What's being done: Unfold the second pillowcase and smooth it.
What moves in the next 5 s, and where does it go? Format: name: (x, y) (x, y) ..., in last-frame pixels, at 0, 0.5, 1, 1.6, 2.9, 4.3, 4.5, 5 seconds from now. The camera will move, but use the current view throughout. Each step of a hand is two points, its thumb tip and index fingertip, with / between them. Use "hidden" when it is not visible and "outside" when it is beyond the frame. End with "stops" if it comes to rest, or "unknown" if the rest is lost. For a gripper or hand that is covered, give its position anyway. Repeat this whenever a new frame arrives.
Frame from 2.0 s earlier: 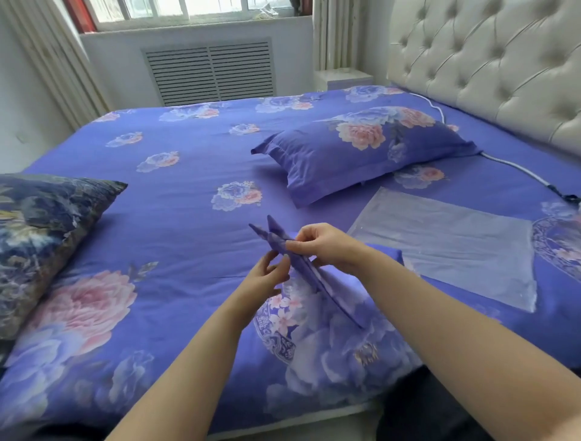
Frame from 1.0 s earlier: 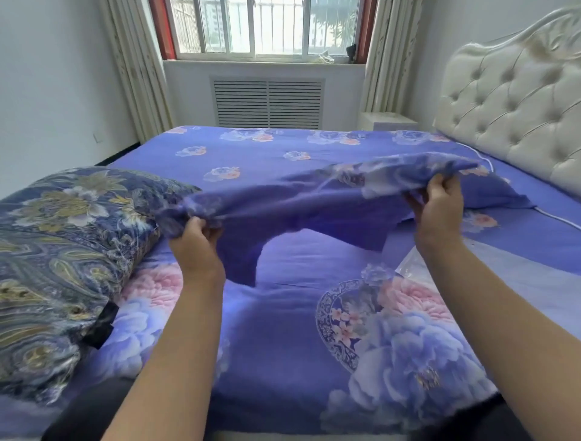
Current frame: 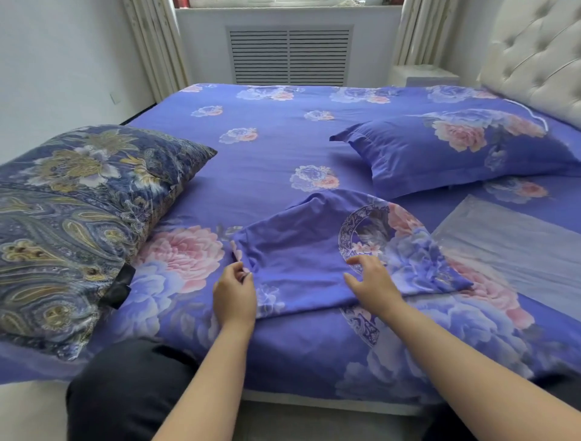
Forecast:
purple floral pillowcase: (331, 253) (349, 247) (345, 253) (345, 263) (333, 251) (363, 334) (337, 329) (335, 283)
left hand: (248, 275)/(241, 265) (311, 298)/(315, 286) (263, 273)/(235, 251) (242, 258)/(245, 264) (262, 208)/(263, 202) (230, 95)/(222, 141) (222, 172)/(224, 176) (244, 161)/(240, 163)
right hand: (345, 275)/(345, 263) (328, 269)/(323, 246) (386, 252)/(382, 245) (405, 277)/(418, 262) (393, 209)/(407, 217) (557, 175)/(526, 196) (496, 222)/(492, 229) (448, 185)/(438, 185)

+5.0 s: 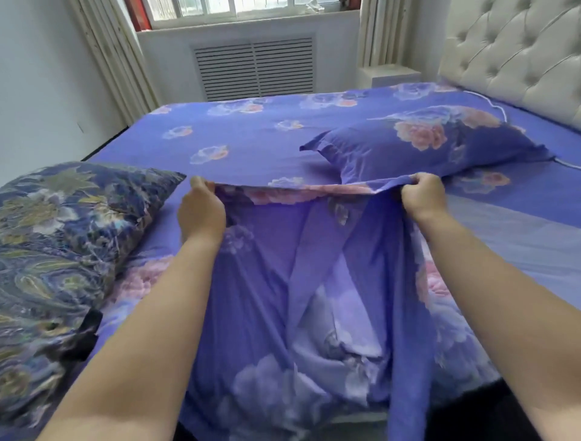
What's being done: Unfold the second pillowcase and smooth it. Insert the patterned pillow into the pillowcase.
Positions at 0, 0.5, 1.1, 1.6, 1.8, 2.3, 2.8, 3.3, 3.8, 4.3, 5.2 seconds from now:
purple floral pillowcase: (309, 300) (302, 275) (292, 269) (289, 268) (291, 266) (296, 262) (300, 261) (291, 270) (289, 283) (278, 265) (167, 255)
dark paisley patterned pillow: (59, 246) (59, 246) (59, 246) (59, 246) (59, 246) (59, 246) (59, 246) (59, 246) (59, 246) (19, 260) (248, 148)
left hand: (203, 189)/(200, 191) (239, 234)/(227, 231) (168, 230)/(143, 221) (281, 353)/(277, 316) (235, 345)/(248, 308) (207, 361)/(222, 326) (149, 357)/(158, 358) (229, 312)/(222, 292) (229, 308)/(221, 292) (127, 274)/(89, 246) (195, 193)/(207, 209)
right hand: (407, 190)/(398, 190) (300, 252)/(313, 244) (299, 298)/(304, 266) (312, 297)/(322, 276) (352, 309)/(367, 293) (376, 321)/(389, 288) (427, 297)/(441, 317) (312, 265)/(330, 245) (245, 271)/(257, 262) (252, 292)/(261, 280) (250, 229)/(232, 161)

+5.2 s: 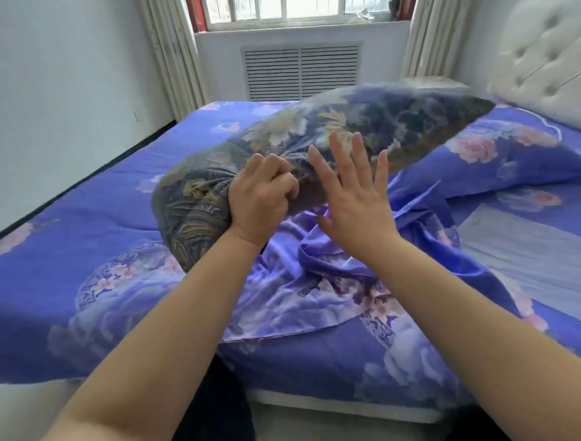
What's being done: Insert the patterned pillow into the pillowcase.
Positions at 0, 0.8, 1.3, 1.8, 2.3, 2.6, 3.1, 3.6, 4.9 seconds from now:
purple floral pillowcase: (327, 273) (327, 273) (327, 273) (327, 273) (327, 273) (327, 273) (297, 260) (309, 249) (305, 268)
dark paisley patterned pillow: (304, 145) (432, 272) (405, 262) (402, 270) (453, 242) (502, 209) (500, 228) (494, 228) (508, 232)
left hand: (279, 176)/(288, 191) (322, 283)/(313, 203) (328, 275)/(310, 248) (327, 282)/(315, 232) (369, 246)/(347, 198) (354, 189)/(345, 184) (347, 287)/(342, 280) (382, 275)/(351, 269) (293, 191)/(295, 191)
right hand: (317, 214)/(315, 151) (338, 282)/(333, 269) (319, 281)/(319, 211) (320, 290)/(315, 241) (355, 246)/(361, 217) (401, 207)/(389, 179) (415, 217)/(407, 203) (415, 216)/(412, 206) (416, 251)/(400, 225)

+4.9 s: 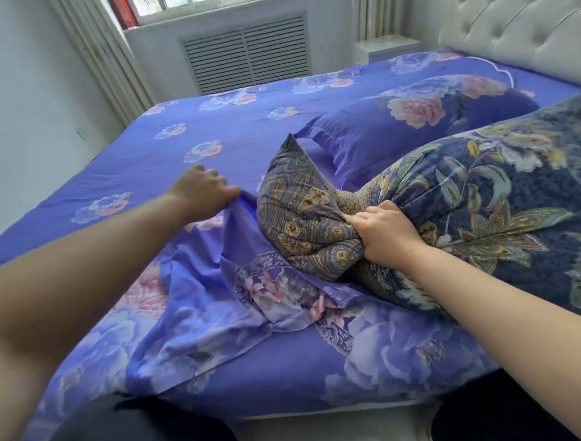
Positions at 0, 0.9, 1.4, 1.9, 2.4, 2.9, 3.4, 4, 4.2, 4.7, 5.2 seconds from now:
purple floral pillowcase: (241, 286) (242, 269) (242, 280) (255, 222) (244, 243) (269, 241) (276, 239) (302, 239) (300, 248) (273, 321) (277, 282)
dark paisley patterned pillow: (445, 209) (451, 201) (455, 208) (445, 203) (439, 201) (431, 209) (432, 216) (454, 220) (450, 223) (426, 86) (292, 145)
left hand: (219, 200)/(222, 199) (313, 166)/(319, 172) (310, 161)/(317, 161) (352, 210)/(345, 184) (317, 178)/(313, 185) (355, 258)/(345, 256) (297, 290)/(274, 251) (283, 232)/(285, 228) (331, 256)/(309, 224) (251, 218)/(265, 238) (210, 301)/(225, 312)
right hand: (361, 242)/(341, 216) (349, 250)/(338, 206) (332, 255)/(289, 237) (330, 237)/(322, 195) (320, 254)/(304, 225) (321, 208)/(318, 204) (340, 215)/(341, 217) (395, 259)/(380, 287) (385, 265)/(344, 281) (311, 152)/(318, 155) (261, 238)/(269, 208)

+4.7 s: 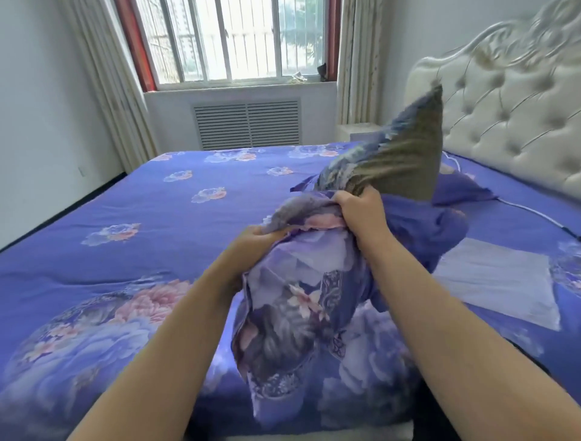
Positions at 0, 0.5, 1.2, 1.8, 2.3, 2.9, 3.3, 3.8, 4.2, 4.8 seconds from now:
purple floral pillowcase: (313, 277) (292, 291) (296, 279) (279, 278) (281, 280) (285, 279) (284, 280) (283, 282) (280, 273) (275, 267)
dark paisley patterned pillow: (395, 159) (307, 189) (314, 186) (258, 189) (257, 187) (265, 188) stops
left hand: (286, 229)/(296, 241) (226, 309)/(238, 320) (240, 251)/(237, 245) (218, 253)/(216, 264) (213, 245)/(208, 247) (221, 243)/(216, 252) (246, 265)/(233, 263) (230, 280)/(221, 281) (226, 259)/(224, 267) (221, 255)/(212, 261)
right hand: (326, 191)/(332, 192) (278, 254)/(282, 235) (326, 239)/(327, 229) (315, 248)/(319, 246) (325, 250)/(325, 248) (310, 233)/(321, 234) (308, 276)/(300, 251) (308, 248)/(314, 245) (299, 240)/(306, 246) (304, 241)/(315, 249)

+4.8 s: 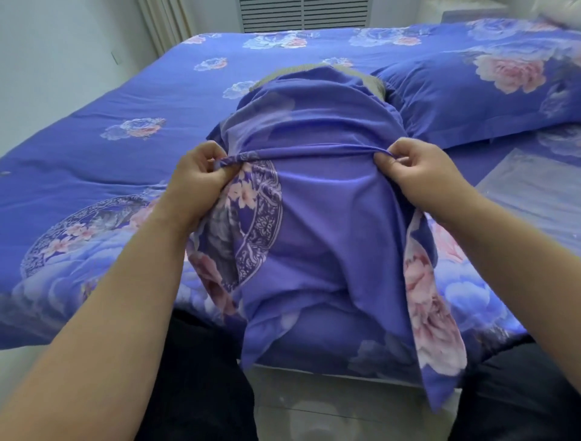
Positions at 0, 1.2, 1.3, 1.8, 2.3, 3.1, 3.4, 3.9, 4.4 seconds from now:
purple floral pillowcase: (318, 191) (325, 197) (323, 199) (311, 211) (306, 212) (302, 193) (304, 191) (299, 197) (306, 188)
left hand: (242, 164)/(228, 171) (215, 288)/(226, 293) (222, 284)/(238, 273) (156, 222)/(156, 216) (198, 232)/(187, 231) (208, 187)/(197, 194) (237, 175)/(235, 197) (182, 232)/(167, 244) (223, 210)/(228, 214)
right hand: (370, 157)/(385, 171) (428, 275)/(425, 263) (437, 295)/(418, 268) (423, 210)/(418, 202) (343, 230)/(353, 225) (345, 211)/(383, 208) (362, 183)/(380, 204) (353, 212)/(369, 219) (382, 191)/(375, 206)

